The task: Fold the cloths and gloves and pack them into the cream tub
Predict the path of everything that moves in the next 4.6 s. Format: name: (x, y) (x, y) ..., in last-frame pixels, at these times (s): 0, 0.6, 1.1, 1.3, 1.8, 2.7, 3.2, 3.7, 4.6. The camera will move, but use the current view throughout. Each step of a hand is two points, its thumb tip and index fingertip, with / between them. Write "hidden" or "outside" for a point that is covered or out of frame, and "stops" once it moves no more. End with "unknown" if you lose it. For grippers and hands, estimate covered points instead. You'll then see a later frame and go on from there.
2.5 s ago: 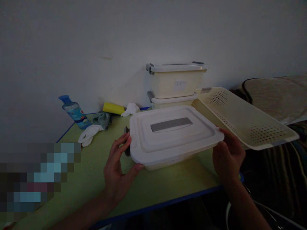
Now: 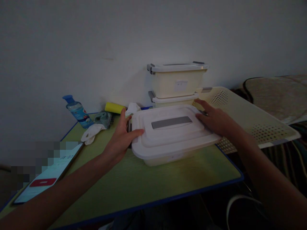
cream plastic tub: (175, 155) (175, 154) (175, 154) (176, 154) (177, 140) (184, 133) stops
white lid with grey handle: (173, 128) (173, 127) (173, 127) (173, 128) (177, 119) (183, 114) stops
white lid with grey handle: (177, 66) (177, 66) (177, 66) (177, 66) (177, 66) (177, 66) (177, 66) (177, 66) (181, 60)
right hand: (196, 114)/(194, 101) (197, 113)/(193, 100) (197, 113)/(192, 102) (197, 113)/(193, 101) (201, 108)/(196, 100) (203, 105)/(201, 98) (199, 101)/(201, 96) (187, 94)/(193, 88) (191, 90)/(199, 82)

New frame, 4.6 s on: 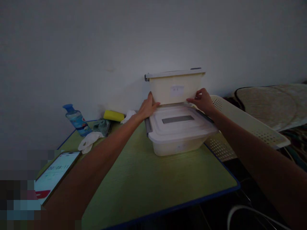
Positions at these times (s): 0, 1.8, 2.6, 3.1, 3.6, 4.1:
cream plastic tub: (180, 144) (179, 145) (180, 143) (184, 114) (181, 99) (176, 97)
white lid with grey handle: (179, 123) (180, 134) (181, 129) (186, 95) (183, 83) (178, 82)
cream plastic tub: (176, 89) (187, 114) (189, 98) (199, 36) (189, 48) (182, 55)
white lid with grey handle: (175, 73) (187, 88) (193, 64) outside (192, 13) (183, 27)
left hand: (159, 103)/(154, 92) (161, 132)/(151, 113) (158, 122)/(154, 107) (154, 81)/(153, 71) (162, 73)/(159, 68) (161, 75)/(158, 73)
right hand: (185, 99)/(193, 91) (206, 123)/(201, 115) (213, 114)/(204, 113) (229, 72)/(221, 84) (208, 68)/(208, 77) (199, 69)/(199, 76)

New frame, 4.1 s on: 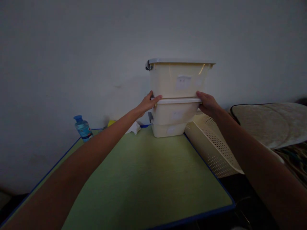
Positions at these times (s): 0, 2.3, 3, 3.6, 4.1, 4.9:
white lid with grey handle: (177, 100) (171, 95) stops
cream plastic tub: (180, 80) (179, 73) (178, 121) (171, 162) (170, 169) (168, 169)
white lid with grey handle: (180, 61) (180, 53) (180, 89) (171, 139) (170, 146) (168, 147)
left hand: (162, 95)/(159, 92) (161, 90)/(157, 81) (148, 133)/(147, 119) (145, 171)/(145, 157) (144, 176)/(144, 161) (144, 138)/(141, 127)
right hand: (195, 91)/(195, 96) (198, 82)/(196, 76) (200, 131)/(203, 119) (188, 175)/(190, 163) (185, 177)/(188, 172) (191, 140)/(189, 129)

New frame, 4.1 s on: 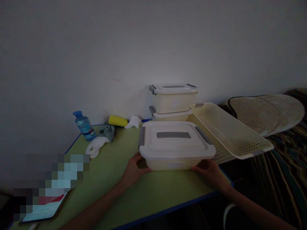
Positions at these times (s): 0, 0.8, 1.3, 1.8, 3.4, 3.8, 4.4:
white lid with grey handle: (174, 138) (174, 139) (174, 139) (173, 138) (173, 138) (176, 131) (183, 96)
left hand: (151, 167)/(149, 154) (149, 131)/(145, 121) (150, 134)/(146, 122) (149, 134)/(145, 122) (140, 136)/(144, 125) (139, 135)/(144, 117) (159, 96)/(152, 85)
right hand: (190, 166)/(192, 161) (195, 132)/(192, 122) (198, 135)/(191, 122) (203, 134)/(194, 126) (209, 153)/(211, 143) unknown

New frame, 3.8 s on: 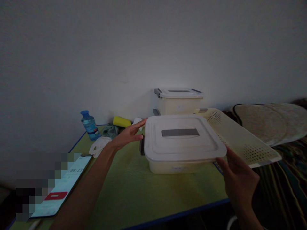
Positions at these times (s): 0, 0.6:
white lid with grey handle: (181, 135) (188, 101)
left hand: (144, 138)/(149, 120) (165, 100)/(158, 88)

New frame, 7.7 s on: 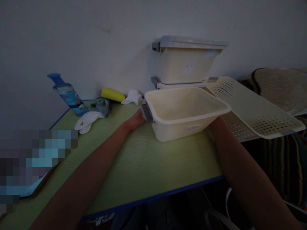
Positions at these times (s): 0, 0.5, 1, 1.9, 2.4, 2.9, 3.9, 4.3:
cream plastic tub: (185, 115) (191, 113) stops
grey-green cloth: (100, 106) (100, 106) (100, 106) (108, 105) (103, 93) (95, 84) (103, 98) (103, 98)
white cloth glove: (87, 121) (87, 121) (87, 121) (87, 121) (105, 107) (110, 105) (113, 109) hidden
yellow sponge: (113, 95) (113, 95) (113, 95) (113, 95) (113, 95) (113, 95) (123, 109) (120, 109)
left hand: (154, 118)/(157, 109) (156, 113)/(158, 111) (148, 110)/(150, 109) (117, 113)/(118, 109) (102, 102)/(100, 100) (98, 99)/(102, 100) (124, 114)/(127, 108) (120, 118)/(125, 108)

